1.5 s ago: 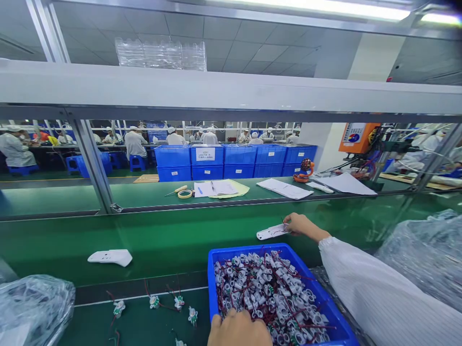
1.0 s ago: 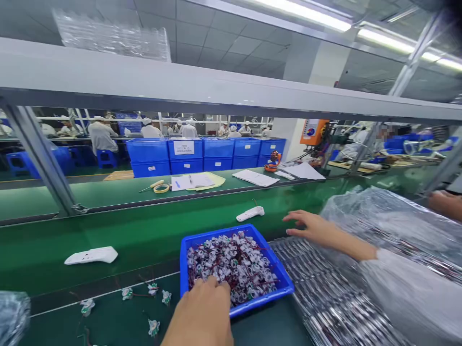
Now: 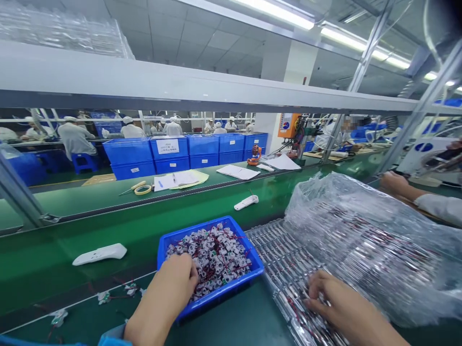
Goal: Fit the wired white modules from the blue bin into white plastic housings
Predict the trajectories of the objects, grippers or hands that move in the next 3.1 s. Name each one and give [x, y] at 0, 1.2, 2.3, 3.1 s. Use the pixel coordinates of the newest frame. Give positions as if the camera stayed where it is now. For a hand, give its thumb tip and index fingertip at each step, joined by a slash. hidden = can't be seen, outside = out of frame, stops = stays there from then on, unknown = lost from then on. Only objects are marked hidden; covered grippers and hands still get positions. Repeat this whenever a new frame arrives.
wired white module: hidden [185, 244] [197, 232] [209, 224]
left hand: [188, 275]/[195, 284] [194, 243]/[192, 243] [203, 236]/[203, 224] [198, 225]/[206, 228]
right hand: [309, 296]/[313, 303] [219, 221]/[216, 231] [209, 230]/[213, 253] [207, 225]/[198, 221]

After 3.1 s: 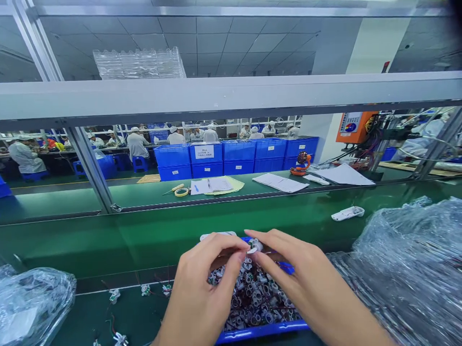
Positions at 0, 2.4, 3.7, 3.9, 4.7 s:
white plastic housing: [218, 235] [242, 272] [249, 291] [247, 288] [268, 227]
wired white module: [253, 247] [262, 268] [262, 283] [259, 281] [285, 225]
left hand: [243, 247]/[251, 252] [237, 290]/[247, 273] [237, 302]/[249, 291] [236, 301]/[251, 284] [218, 273]/[203, 228]
right hand: [251, 247]/[239, 239] [251, 265]/[249, 278] [268, 280]/[253, 281] [271, 284]/[250, 276] [274, 232]/[266, 221]

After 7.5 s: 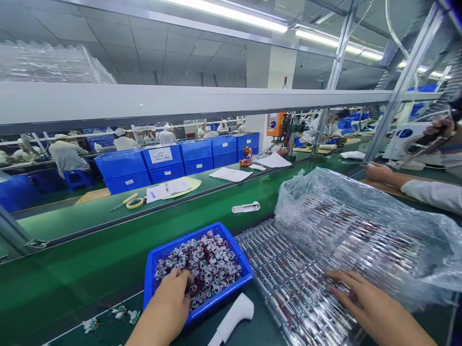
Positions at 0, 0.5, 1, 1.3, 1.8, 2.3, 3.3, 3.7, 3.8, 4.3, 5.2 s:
wired white module: hidden hidden hidden hidden [175, 277] [175, 255] [176, 244] [179, 242] [181, 242] [179, 245] [193, 254]
metal probe with red and green wires: hidden hidden hidden [289, 302] [277, 259] [231, 224] [203, 242] [209, 245] [209, 247] [205, 242] [204, 257]
left hand: [179, 297]/[194, 285] [186, 280]/[194, 291] [179, 296]/[190, 278] [178, 289]/[188, 286] [184, 276]/[175, 284] [178, 244]/[187, 243] [171, 235]/[179, 231] [179, 238]/[185, 229] [180, 239]/[186, 230] [175, 236]/[185, 236] [190, 255]/[193, 245]
right hand: [327, 281]/[319, 277] [307, 315]/[295, 309] [286, 308]/[288, 312] [285, 296]/[292, 310] [277, 258]/[280, 262] [223, 212]/[230, 235] [189, 243]/[203, 270] [193, 243]/[207, 266] [193, 244]/[207, 266] [189, 240]/[200, 263] [194, 264]/[184, 231]

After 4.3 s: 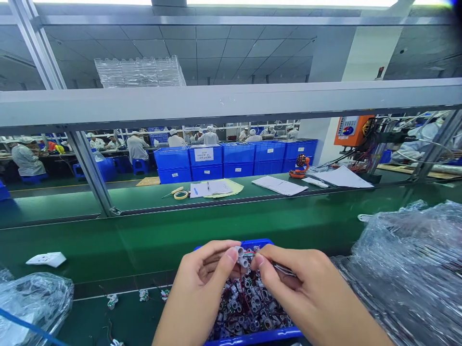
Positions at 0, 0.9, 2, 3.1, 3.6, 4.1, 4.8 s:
white plastic housing: hidden hidden hidden outside outside [233, 286] [232, 288]
wired white module: [243, 257] [253, 270] [255, 262] [335, 223] [311, 229] [256, 259] [239, 269]
metal probe with red and green wires: [277, 265] [262, 278] hidden [344, 252] [362, 238] [286, 256] hidden
left hand: [241, 246]/[246, 247] [255, 273]/[257, 262] [249, 264]/[261, 259] outside outside [237, 290]/[231, 274] [240, 306]/[229, 260]
right hand: [255, 255]/[268, 289] [251, 282]/[238, 238] [259, 267]/[236, 226] [323, 224]/[336, 219] [315, 227]/[315, 226] [262, 255]/[261, 264] [242, 262]/[242, 277]

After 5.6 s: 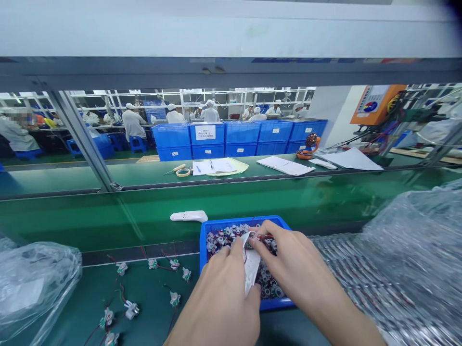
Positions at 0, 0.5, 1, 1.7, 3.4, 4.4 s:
white plastic housing: [250, 265] [249, 265] [254, 269] [254, 277] [233, 198] [322, 201]
wired white module: [252, 239] [251, 243] [255, 249] [257, 254] [237, 195] [327, 198]
left hand: [251, 285]/[247, 239] [252, 285]/[245, 240] [251, 291]/[251, 251] [252, 297]/[258, 256] [226, 206]/[224, 200] [202, 337]/[204, 342]
right hand: [258, 237]/[254, 248] [260, 240]/[256, 246] [265, 246]/[260, 254] [267, 251]/[265, 259] [321, 224]/[308, 216] unknown

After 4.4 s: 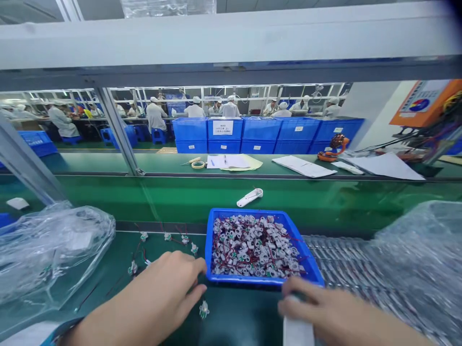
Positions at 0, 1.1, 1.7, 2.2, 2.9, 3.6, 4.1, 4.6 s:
white plastic housing: hidden outside [284, 327] [279, 309] [269, 275] [254, 282] [246, 277] [238, 272]
wired white module: hidden [261, 257] [312, 222] [317, 232] [272, 245] [260, 242] [261, 245] [250, 242]
left hand: [204, 287]/[205, 292] [264, 250]/[276, 256] outside/[278, 307] unknown

